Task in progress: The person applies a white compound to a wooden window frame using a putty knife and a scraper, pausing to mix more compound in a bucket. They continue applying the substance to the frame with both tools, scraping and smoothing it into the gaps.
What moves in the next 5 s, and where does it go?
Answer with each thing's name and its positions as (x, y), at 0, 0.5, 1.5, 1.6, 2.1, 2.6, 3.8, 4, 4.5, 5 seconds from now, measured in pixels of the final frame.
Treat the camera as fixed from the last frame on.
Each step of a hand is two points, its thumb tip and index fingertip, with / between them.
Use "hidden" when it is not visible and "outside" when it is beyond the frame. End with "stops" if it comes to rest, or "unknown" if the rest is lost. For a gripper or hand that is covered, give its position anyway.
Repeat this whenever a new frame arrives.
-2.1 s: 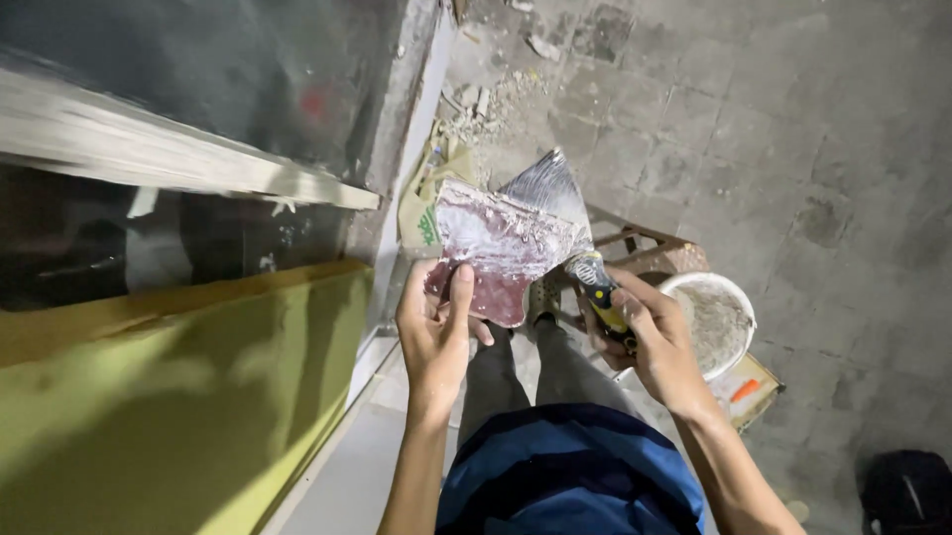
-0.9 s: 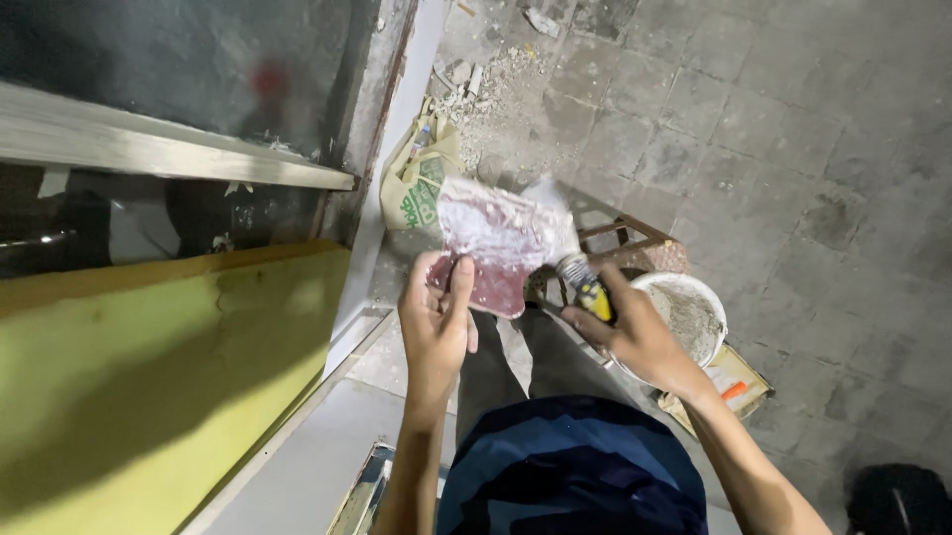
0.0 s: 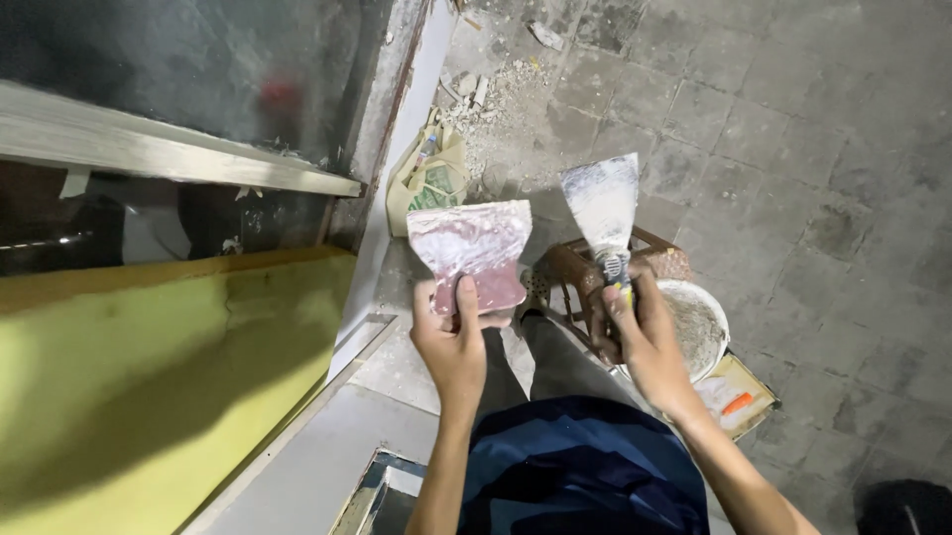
maroon plastic scraper: (472, 257) (485, 252) (385, 278) (341, 284) hidden hidden hidden hidden hidden hidden
putty knife with black and yellow handle: (611, 257) (563, 268) (481, 236) (457, 213) hidden hidden hidden hidden hidden hidden
left hand: (467, 285)/(470, 288) (492, 280)/(487, 275) (392, 311)/(377, 306) (351, 317)/(338, 315) unknown
right hand: (610, 291)/(606, 288) (558, 305)/(562, 300) (491, 277)/(481, 262) (473, 260)/(465, 244) unknown

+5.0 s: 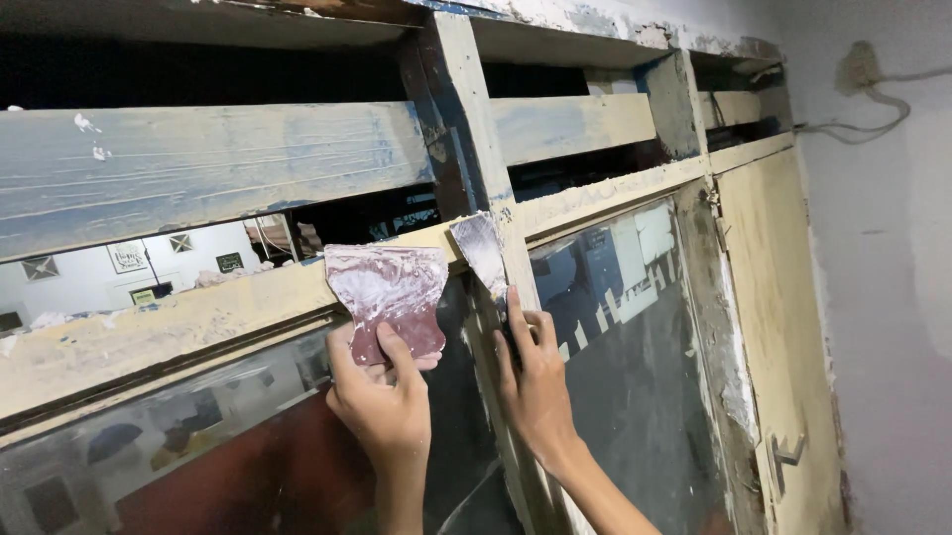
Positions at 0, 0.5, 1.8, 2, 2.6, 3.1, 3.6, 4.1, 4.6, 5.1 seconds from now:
maroon plastic scraper: (388, 299) (391, 305) (413, 348) (452, 406) outside outside outside outside outside outside
putty knife with black and yellow handle: (500, 293) (493, 309) (534, 358) (588, 400) outside outside outside outside outside outside
left hand: (392, 328)/(375, 320) (395, 331)/(376, 322) (413, 372)/(404, 367) (443, 434)/(444, 429) outside outside outside outside outside outside
right hand: (500, 338)/(514, 283) (494, 354)/(505, 300) (537, 398)/(546, 351) (608, 440)/(596, 408) outside outside outside outside outside outside

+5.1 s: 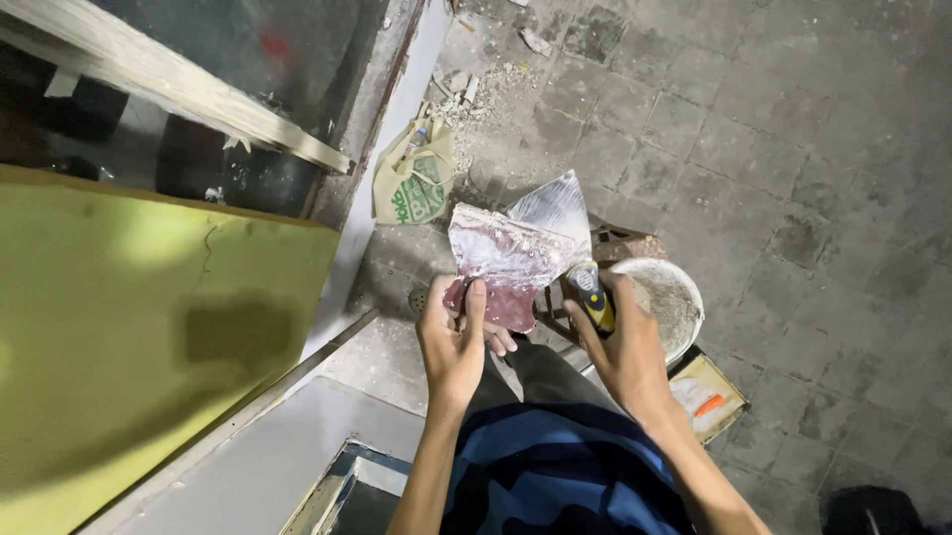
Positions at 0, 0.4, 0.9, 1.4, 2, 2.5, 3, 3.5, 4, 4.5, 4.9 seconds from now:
maroon plastic scraper: (503, 266) (509, 277) (465, 255) (493, 259) (476, 258) (466, 255) (464, 262) (474, 258) (441, 269) (425, 305) (433, 301)
putty knife with black and yellow handle: (582, 270) (599, 264) (608, 275) (565, 291) (563, 288) (522, 294) (543, 286) (537, 282) (575, 285) (514, 306) (510, 325)
left hand: (480, 283)/(481, 287) (483, 292)/(487, 296) (450, 279)/(449, 278) (493, 286)/(487, 279) (481, 281)/(474, 281) (484, 281)/(475, 273) (469, 289)/(465, 287) (478, 288)/(472, 278) (433, 290)/(449, 280) (448, 300)/(457, 314) (453, 301)/(463, 316)
right hand: (567, 306)/(596, 271) (592, 303)/(616, 274) (610, 309)/(619, 284) (571, 311)/(554, 327) (570, 310)/(548, 321) (532, 313)/(510, 329) (549, 308)/(534, 324) (542, 304)/(525, 313) (585, 306)/(559, 312) (525, 328)/(516, 341) (525, 346)/(505, 343)

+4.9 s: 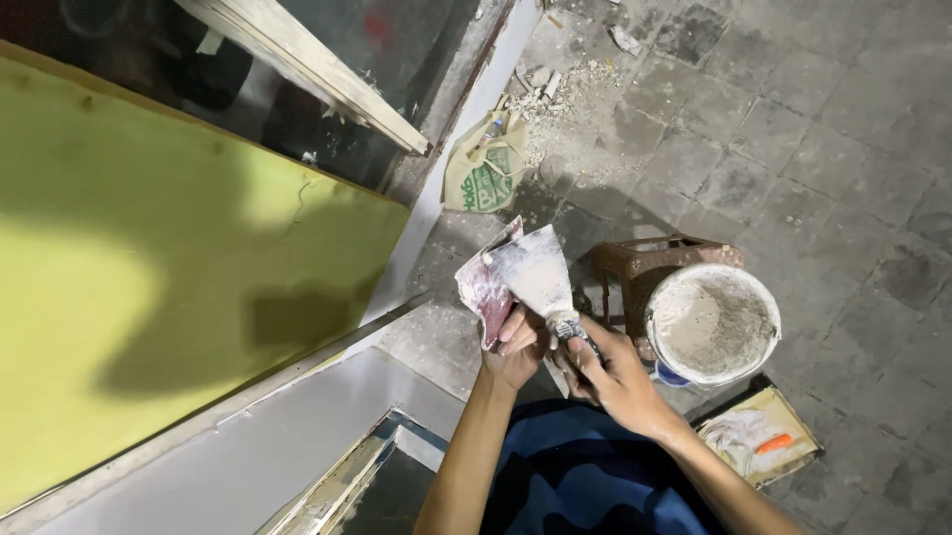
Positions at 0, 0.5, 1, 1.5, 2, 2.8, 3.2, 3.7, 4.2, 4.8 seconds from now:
maroon plastic scraper: (485, 287) (481, 283) (473, 269) (414, 230) (260, 162) hidden hidden hidden hidden hidden
putty knife with black and yellow handle: (559, 318) (558, 323) (549, 321) (551, 229) (500, 67) hidden hidden hidden hidden hidden
left hand: (504, 290)/(513, 305) (487, 302)/(507, 299) (481, 286)/(485, 292) (401, 259)/(416, 265) (269, 213)/(232, 210) unknown
right hand: (572, 340)/(552, 336) (569, 344)/(555, 353) (563, 341)/(541, 337) (580, 253)/(534, 258) (520, 129)/(478, 63) unknown

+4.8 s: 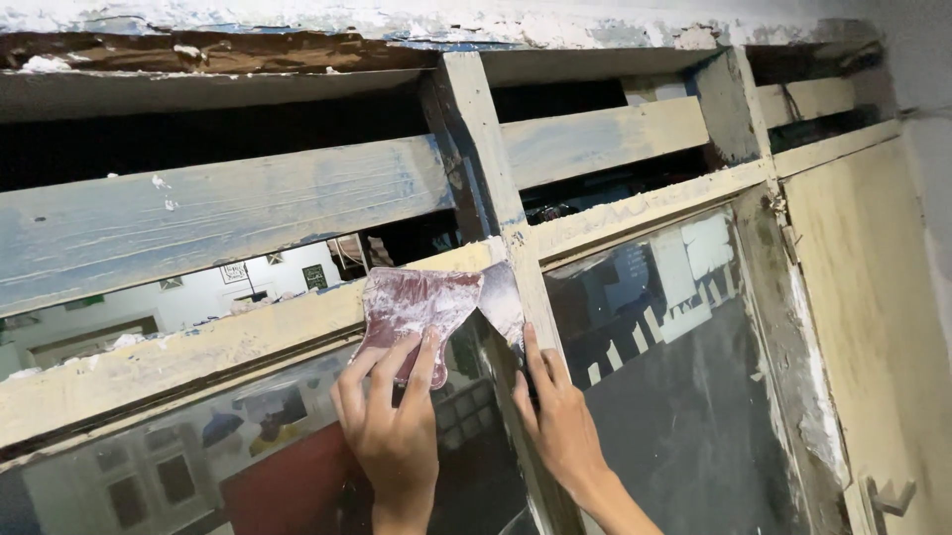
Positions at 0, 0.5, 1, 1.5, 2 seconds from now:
maroon plastic scraper: (418, 318) (418, 325) (421, 334) (417, 338) (416, 348)
putty knife with black and yellow handle: (518, 346) (523, 352) (524, 357) (518, 322) (512, 309)
left hand: (429, 366)/(430, 337) (428, 372)/(433, 349) (433, 379)/(432, 358) (431, 384)/(431, 360) (429, 391)/(429, 368)
right hand: (518, 382)/(532, 326) (524, 389)/(536, 333) (527, 389)/(537, 336) (522, 362)/(535, 308) (517, 348)/(526, 295)

